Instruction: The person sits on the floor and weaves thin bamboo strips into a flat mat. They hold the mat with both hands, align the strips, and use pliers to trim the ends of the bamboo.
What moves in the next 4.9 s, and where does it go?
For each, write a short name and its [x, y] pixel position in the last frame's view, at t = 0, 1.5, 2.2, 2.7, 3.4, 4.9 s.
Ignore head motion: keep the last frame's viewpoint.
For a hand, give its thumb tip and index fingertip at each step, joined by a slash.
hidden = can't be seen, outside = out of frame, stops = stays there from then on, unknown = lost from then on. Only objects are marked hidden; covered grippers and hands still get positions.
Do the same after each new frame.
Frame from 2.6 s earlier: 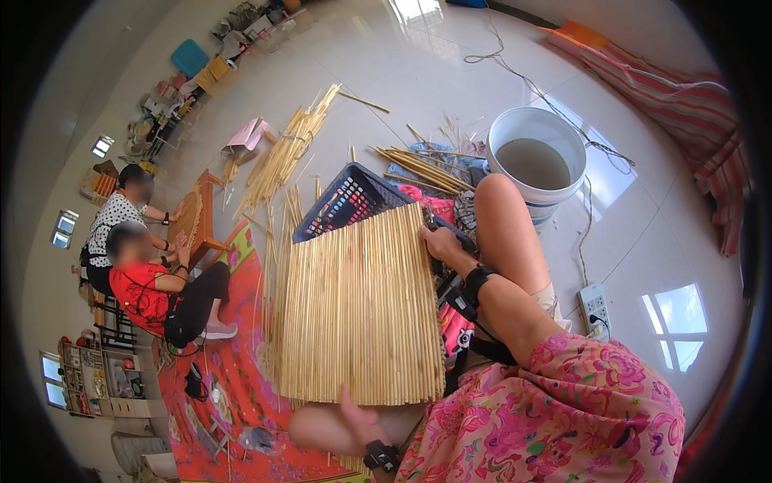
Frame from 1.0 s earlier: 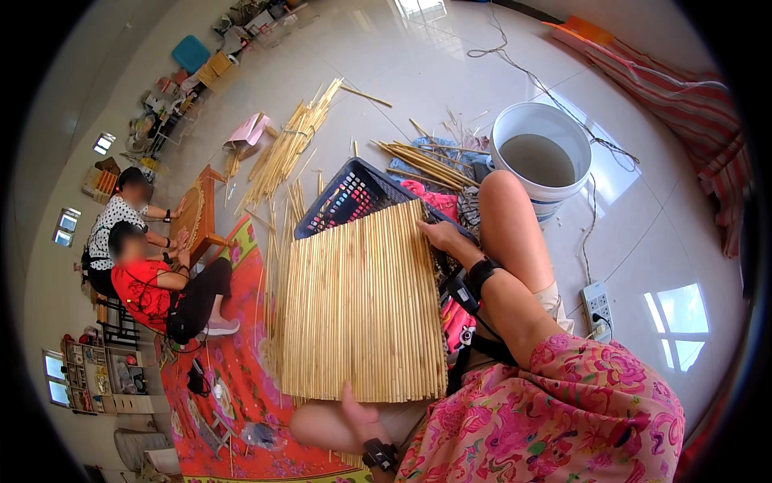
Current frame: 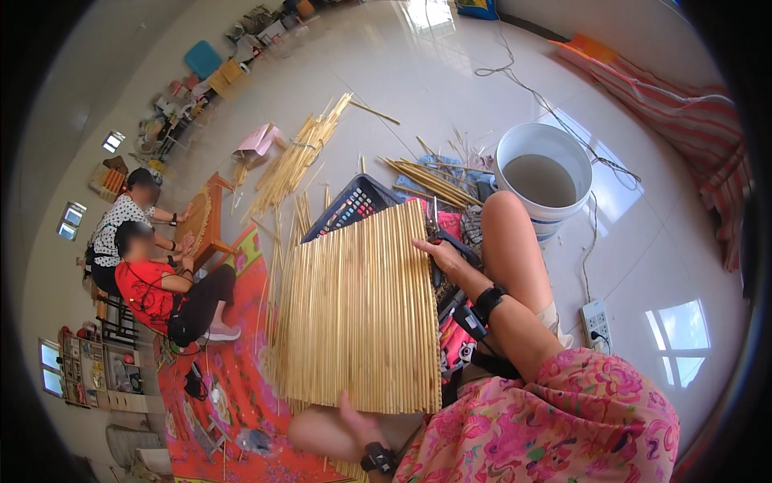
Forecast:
woven bamboo mat: [361, 309] [321, 266] [355, 266] [367, 268] [358, 267] [259, 291]
black-handled cutting pliers: [434, 229] [420, 189] [450, 265] [466, 284] [454, 250] [489, 184]
left hand: [342, 392]/[350, 380] [305, 382]/[308, 366] [349, 365]/[346, 351] [353, 363]/[355, 354] [359, 366]/[363, 356] [286, 374]/[271, 354]
right hand: [415, 241]/[419, 251] [379, 252]/[377, 217] [440, 242]/[435, 238] [464, 275]/[460, 279] [453, 267]/[451, 253] [478, 205]/[473, 184]

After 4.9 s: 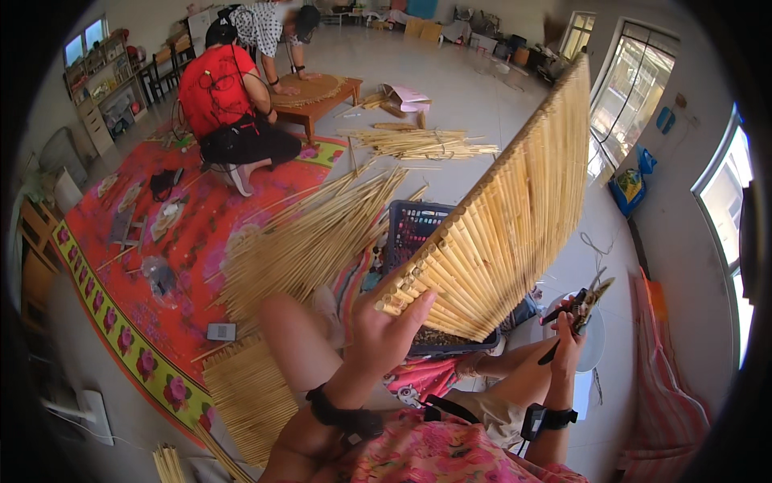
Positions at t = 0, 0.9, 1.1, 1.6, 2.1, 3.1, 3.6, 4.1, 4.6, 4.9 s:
woven bamboo mat: [507, 229] [509, 276] [502, 324] [494, 325] [488, 329] [466, 306] [458, 303] [454, 301] stops
black-handled cutting pliers: [579, 309] [549, 327] [594, 324] [555, 328] [550, 323] [514, 278] [517, 272] [509, 266] [499, 267] [506, 266]
left hand: [429, 294]/[429, 267] [437, 317]/[453, 289] [440, 337]/[461, 310] [461, 307]/[468, 279] [460, 302]/[466, 274] [436, 264]/[434, 238] [426, 260]/[421, 238] [420, 258]/[419, 235] stops
right hand: [564, 313]/[570, 300] [540, 339]/[564, 303] [571, 340]/[603, 293] [581, 345]/[598, 307] [581, 334]/[600, 301] [543, 290]/[559, 259] [550, 283]/[564, 254] [539, 282]/[552, 258] [529, 283]/[542, 259] [541, 282]/[551, 253]

